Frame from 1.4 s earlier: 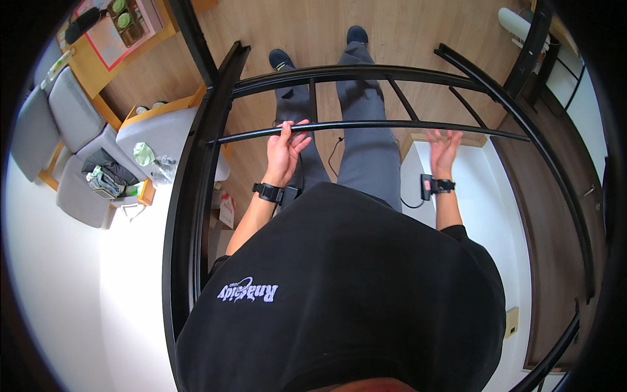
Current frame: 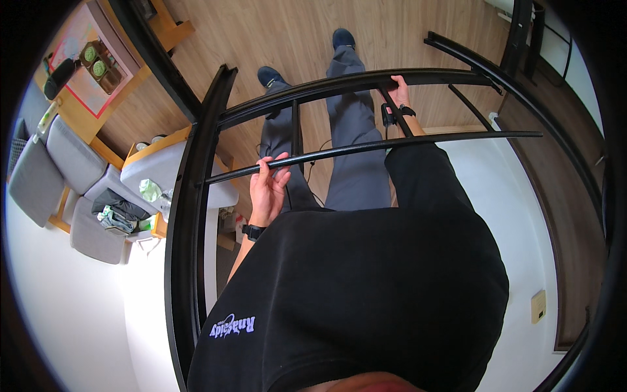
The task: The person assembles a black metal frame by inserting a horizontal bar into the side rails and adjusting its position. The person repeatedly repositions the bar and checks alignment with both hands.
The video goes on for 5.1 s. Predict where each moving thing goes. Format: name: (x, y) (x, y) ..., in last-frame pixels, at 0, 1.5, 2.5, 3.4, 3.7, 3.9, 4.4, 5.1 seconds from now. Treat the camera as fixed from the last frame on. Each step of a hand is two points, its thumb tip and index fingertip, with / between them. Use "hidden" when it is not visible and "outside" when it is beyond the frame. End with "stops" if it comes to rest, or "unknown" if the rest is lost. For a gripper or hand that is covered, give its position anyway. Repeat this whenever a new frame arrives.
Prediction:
black tubular guard rail with three spokes: (386, 144) (364, 167) (371, 163) (385, 162) (382, 163) (379, 163) (377, 158) (364, 157)
left hand: (259, 162)/(270, 158) (374, 108)/(373, 118) (376, 105)/(375, 117) (383, 106)/(382, 120) (379, 106)/(381, 120) (379, 106)/(380, 117) (379, 102)/(380, 111) (372, 94)/(367, 109)
right hand: (391, 74)/(386, 74) (374, 79)/(371, 75) (375, 82)/(371, 77) stops

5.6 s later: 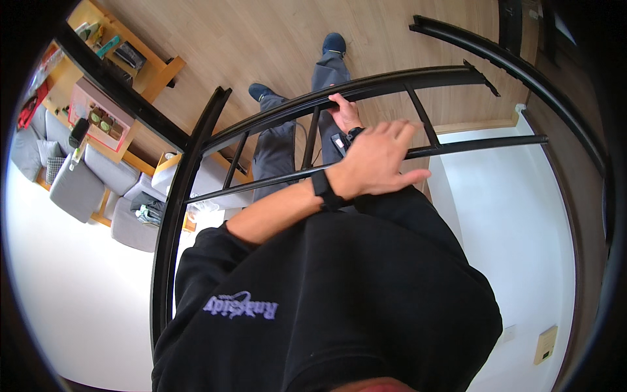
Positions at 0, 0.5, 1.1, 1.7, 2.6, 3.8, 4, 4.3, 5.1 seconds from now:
black tubular guard rail with three spokes: (306, 173) (293, 174) (292, 176) (270, 177) (342, 156) (328, 173) (329, 174) (327, 175) (329, 180)
black metal crossbeam with end brackets: (318, 100) (309, 101) (312, 101) (325, 101) (345, 91) (327, 90) (327, 91) (323, 92) (322, 96)
left hand: (420, 167)/(409, 127) (438, 132)/(413, 103) (425, 139)/(420, 104) (391, 89)/(390, 59) (382, 76)/(387, 60) (388, 92)/(390, 68) (388, 92)/(390, 68) (389, 95)/(391, 68) (389, 98)/(391, 73)
right hand: (331, 96)/(331, 88) (318, 101)/(319, 102) (322, 98)/(323, 100) (316, 93)/(325, 81) (408, 80)/(405, 84) (407, 92)/(405, 97) (408, 93)/(405, 98) (407, 94)/(406, 99) (408, 98)/(406, 104)

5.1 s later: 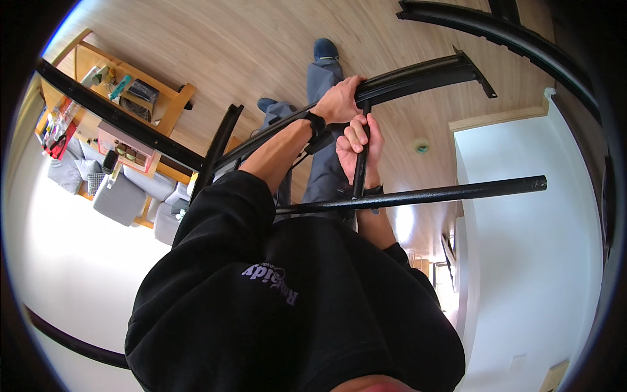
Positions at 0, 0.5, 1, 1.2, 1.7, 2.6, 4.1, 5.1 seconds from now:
black tubular guard rail with three spokes: (289, 209) (285, 212) (292, 211) (291, 207) (301, 197) (250, 210) stops
black metal crossbeam with end brackets: (292, 121) (288, 122) (287, 125) (287, 125) (282, 125) (322, 98) (309, 114) (299, 116)
left hand: (365, 110)/(366, 81) (360, 110)/(363, 79) (357, 109)/(363, 79) (356, 104)/(363, 77) (365, 99)/(366, 72) (390, 90)/(391, 65) (377, 99)/(382, 70) (369, 90)/(370, 65)
right hand: (371, 113)/(365, 122) (365, 113)/(358, 122) (362, 112)/(357, 124) (362, 109)/(357, 121) (376, 105)/(350, 111) (366, 183)/(358, 170) (352, 201)/(356, 180) (355, 195)/(346, 142)

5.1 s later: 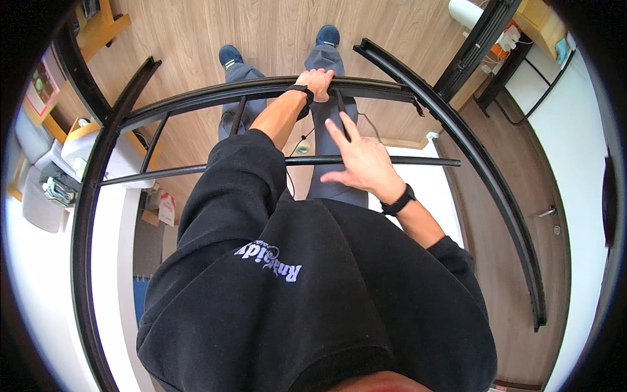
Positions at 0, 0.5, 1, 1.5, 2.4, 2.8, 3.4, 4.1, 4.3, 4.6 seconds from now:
black tubular guard rail with three spokes: (227, 166) (276, 163) (269, 167) (268, 167) (232, 171) (232, 171) (275, 138) (277, 141) (278, 139) (273, 144)
black metal crossbeam with end brackets: (245, 90) (241, 89) (243, 90) (250, 90) (247, 95) (274, 86) (281, 76) stops
left hand: (322, 93)/(330, 75) (317, 91)/(330, 72) (319, 94)/(332, 77) (324, 95)/(333, 79) (324, 104)/(327, 82) (206, 39)/(200, 25) (103, 185)/(104, 169) (99, 185)/(109, 172) (104, 183)/(107, 170) (113, 165)/(118, 163)
right hand: (333, 170)/(338, 130) (344, 157)/(347, 151) (348, 161)/(347, 153) (350, 157)/(345, 147) (324, 101)/(316, 89) (331, 101)/(331, 80) (331, 89)/(337, 74) stops

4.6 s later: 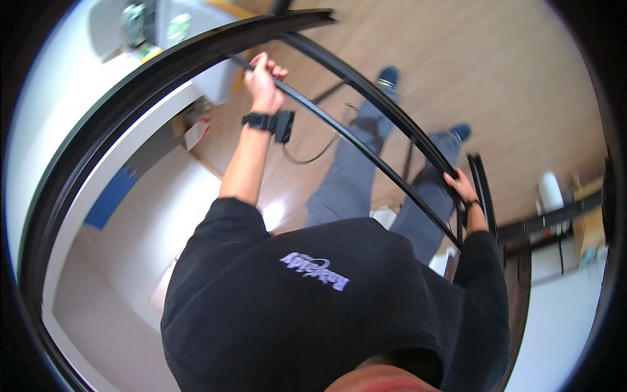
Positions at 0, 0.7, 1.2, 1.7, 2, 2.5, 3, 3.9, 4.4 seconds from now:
black tubular guard rail with three spokes: (403, 185) (351, 164) (318, 150) (309, 159) (310, 160) (313, 162) (317, 161) (310, 164) (319, 160)
black metal crossbeam with end brackets: (416, 134) (394, 124) (395, 123) (391, 121) (392, 123) (394, 124) (397, 124) (393, 123) (389, 124)
left hand: (260, 54)/(264, 57) (445, 261)/(461, 230) (435, 177)/(433, 187) (431, 180)/(431, 183) (430, 185)/(429, 201) (433, 190)/(432, 201) (434, 190)/(435, 200) (432, 189)/(429, 201) (439, 190)/(431, 199)
right hand: (444, 176)/(449, 169) (445, 173)/(440, 164) (438, 170)/(433, 162) (437, 169)/(432, 162) (440, 171)/(435, 163) (451, 181)/(445, 180) (450, 208)/(458, 189) (449, 212)/(459, 196) (450, 219)/(455, 203)

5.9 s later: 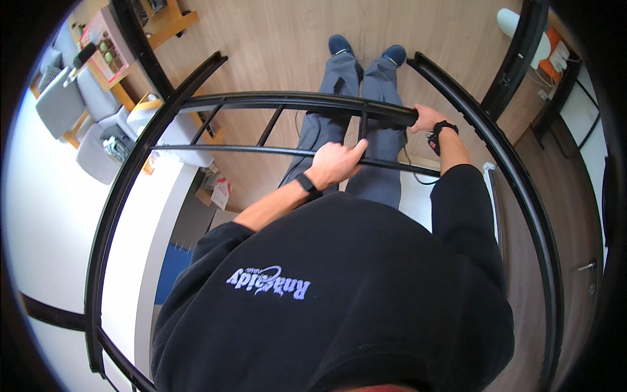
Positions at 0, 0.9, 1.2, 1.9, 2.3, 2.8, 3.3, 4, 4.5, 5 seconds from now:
black tubular guard rail with three spokes: (260, 149) (262, 158) (271, 164) (269, 162) (278, 175) (287, 177) (292, 174) (302, 181) (298, 176) (302, 175)
black metal crossbeam with end brackets: (283, 100) (284, 101) (288, 103) (319, 121) (330, 139) (333, 146) (336, 138) (345, 143) stops
black metal side frame with long post: (519, 181) (519, 181) (519, 181) (519, 181) (519, 181) (541, 265) hidden hidden (496, 284) (497, 279)
left hand: (360, 163)/(360, 146) (413, 186)/(402, 165) (419, 195)/(399, 180) (426, 164)/(411, 154) (422, 163)/(405, 151) (427, 157)/(411, 147) (427, 166)/(411, 157) (420, 168)/(406, 159) (427, 162)/(413, 150) (428, 161)/(414, 152)
right hand: (415, 131)/(413, 113) (410, 136)/(410, 121) (404, 137)/(411, 133) (530, 261)/(539, 249) (543, 322)/(549, 312) (543, 340)/(559, 317) unknown

